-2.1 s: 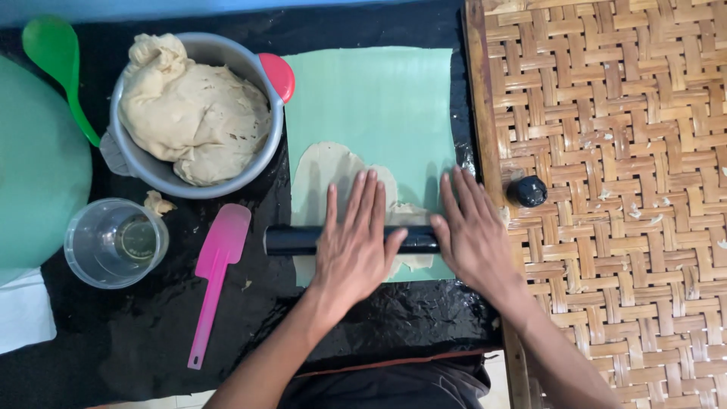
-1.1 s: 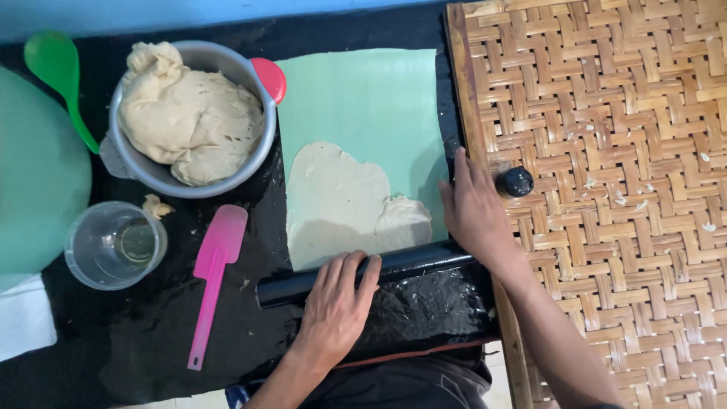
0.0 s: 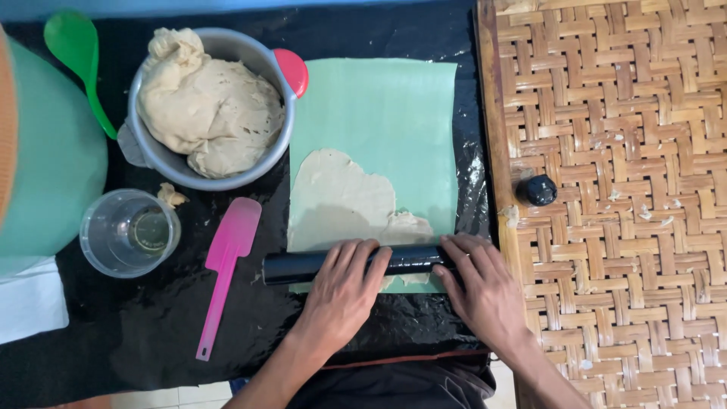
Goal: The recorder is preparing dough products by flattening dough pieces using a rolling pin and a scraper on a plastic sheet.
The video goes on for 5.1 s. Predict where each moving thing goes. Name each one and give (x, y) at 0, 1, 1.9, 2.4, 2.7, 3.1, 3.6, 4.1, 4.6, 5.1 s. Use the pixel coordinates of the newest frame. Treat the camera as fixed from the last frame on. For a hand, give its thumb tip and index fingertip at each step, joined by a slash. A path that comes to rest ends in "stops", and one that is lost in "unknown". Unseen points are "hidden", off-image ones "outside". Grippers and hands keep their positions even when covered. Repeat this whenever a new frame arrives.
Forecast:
black rolling pin: (375, 261) (378, 199) (374, 237) (375, 199) (372, 232) (373, 200) (374, 160) (376, 186) (381, 216) (389, 195)
light green plastic sheet: (374, 174) (374, 174) (374, 174) (374, 174) (374, 174) (374, 174) (374, 174) (373, 204) (378, 200) (378, 200)
left hand: (374, 280)/(383, 251) (401, 145)/(374, 102) (393, 260)/(387, 225) (400, 177)/(380, 128) (385, 252)/(378, 223) (399, 191)/(376, 146) (401, 103)/(372, 56) (374, 207)/(375, 163) (384, 237)/(378, 198) (399, 182)/(381, 138)
right hand: (438, 269)/(447, 238) (441, 134)/(457, 101) (435, 250)/(450, 213) (437, 175)/(452, 135) (432, 244)/(451, 203) (430, 185)/(444, 145) (436, 91)/(456, 53) (431, 113)/(427, 75) (435, 216)/(445, 182) (437, 173)/(450, 133)

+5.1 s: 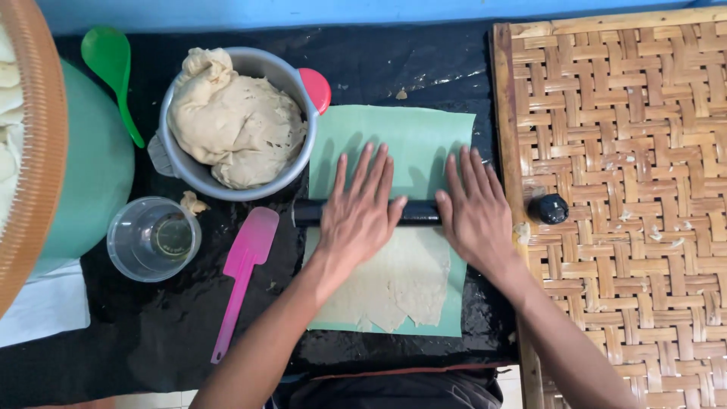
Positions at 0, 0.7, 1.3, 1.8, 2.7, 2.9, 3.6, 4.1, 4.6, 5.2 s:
black rolling pin: (395, 212) (396, 168) (404, 240) (403, 189) (387, 280) (384, 278) (389, 225) (388, 282) (388, 246) (385, 210)
light green plastic sheet: (387, 217) (389, 213) (385, 183) stops
left hand: (404, 200)/(388, 158) (396, 189)/(386, 149) (402, 261)/(389, 227) (400, 156)/(377, 112) (383, 299)/(386, 265) (385, 293)/(387, 254) (399, 173)/(371, 132) (383, 299)/(373, 257) (396, 249)/(376, 206) (391, 176)/(364, 135)
right hand: (441, 192)/(453, 154) (467, 89)/(466, 81) (434, 250)/(446, 214) (430, 147)/(452, 103) (444, 258)/(454, 223) (442, 282)/(454, 247) (459, 162)/(476, 133) (444, 288)/(472, 247) (446, 241)/(465, 201) (442, 172)/(461, 135)

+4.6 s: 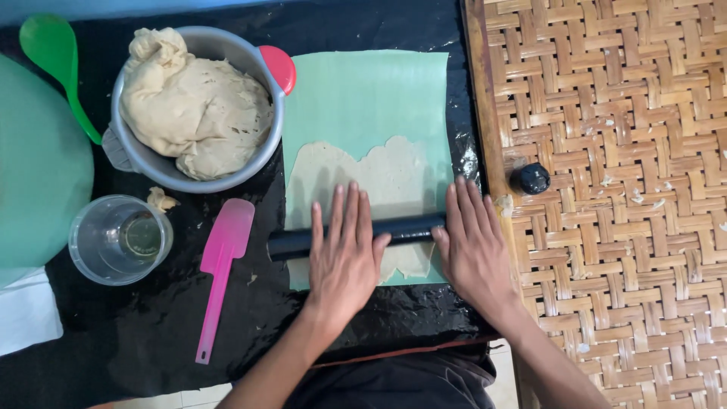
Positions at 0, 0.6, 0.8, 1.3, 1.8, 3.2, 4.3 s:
black rolling pin: (378, 234) (373, 198) (377, 226) (382, 268) (384, 249) (319, 228) (319, 228)
pink spatula: (223, 269) (223, 269) (223, 269) (223, 269) (223, 269) (214, 246) (133, 108)
gray bowl of dough with red handle: (197, 109) (197, 109) (197, 109) (197, 109) (197, 109) (197, 109) (220, 117)
left hand: (386, 238)/(363, 194) (377, 162)/(347, 120) (387, 230)/(357, 185) (374, 291)/(367, 266) (370, 280)/(356, 244) (201, 260)/(180, 245) (143, 76)/(137, 71)
right hand: (437, 226)/(456, 184) (430, 155)/(449, 116) (434, 226)/(459, 182) (445, 291)/(458, 271) (450, 279)/(460, 257) (298, 107)/(323, 56) (290, 120)/(322, 68)

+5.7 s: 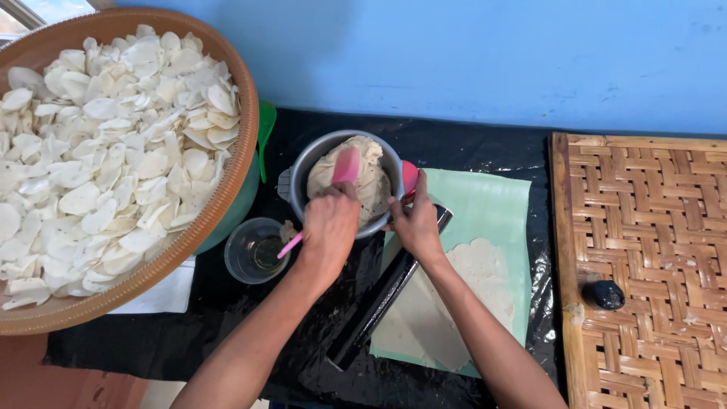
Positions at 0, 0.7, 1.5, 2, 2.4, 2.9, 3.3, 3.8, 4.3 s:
pink spatula: (323, 206) (323, 190) (330, 206) (355, 222) (429, 287) (454, 273) (436, 271) (456, 294) (322, 225)
gray bowl of dough with red handle: (346, 184) (338, 182) (336, 186) (322, 177) stops
small lump of dough: hidden hidden hidden (399, 162) (492, 248) (525, 263) (519, 264) (514, 271) (490, 252)
left hand: (339, 200)/(332, 184) (339, 183)/(338, 186) (354, 190)/(345, 190) (366, 208)/(362, 209) (439, 295)/(444, 268) (456, 287)/(487, 260) (439, 280)/(464, 258) (465, 309)/(481, 276) (329, 227)/(328, 194)
right hand: (391, 198)/(420, 168) (375, 207)/(413, 178) (374, 208)/(415, 180) (369, 212)/(397, 175) (536, 198)/(544, 180) (513, 203)/(528, 181) stops

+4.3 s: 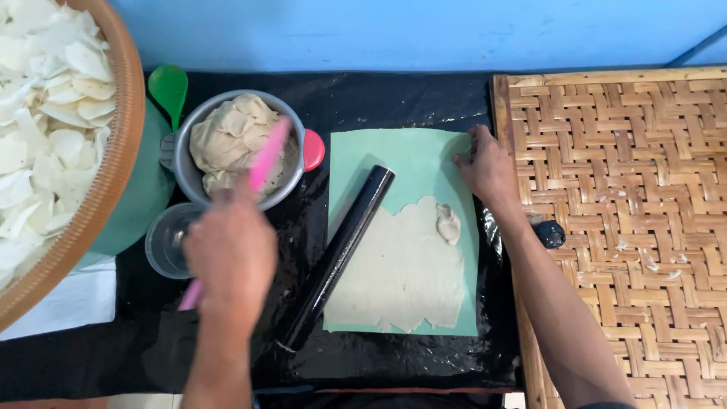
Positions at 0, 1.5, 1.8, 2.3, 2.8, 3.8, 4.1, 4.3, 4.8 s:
black rolling pin: (337, 257) (331, 244) (363, 243) (381, 230) (385, 258) (390, 252) (393, 271) (393, 264) (390, 272)
pink spatula: (239, 209) (209, 204) stops
light green plastic sheet: (402, 229) (382, 227) (371, 224) stops
left hand: (248, 210)/(241, 173) (341, 259)/(322, 236) (367, 265)/(364, 227) (398, 246)/(386, 196) (389, 292)/(397, 262) (407, 253)/(387, 211) (406, 294)/(396, 250) (416, 247)/(395, 210) (412, 262)/(392, 221)
right hand: (453, 156)/(469, 134) (439, 144)/(442, 143) (447, 138)/(449, 129) (430, 173)/(444, 146) (441, 257)/(462, 216) (448, 239)/(464, 200) (454, 289)/(470, 251) (454, 245)/(468, 218) (451, 259)/(470, 223)

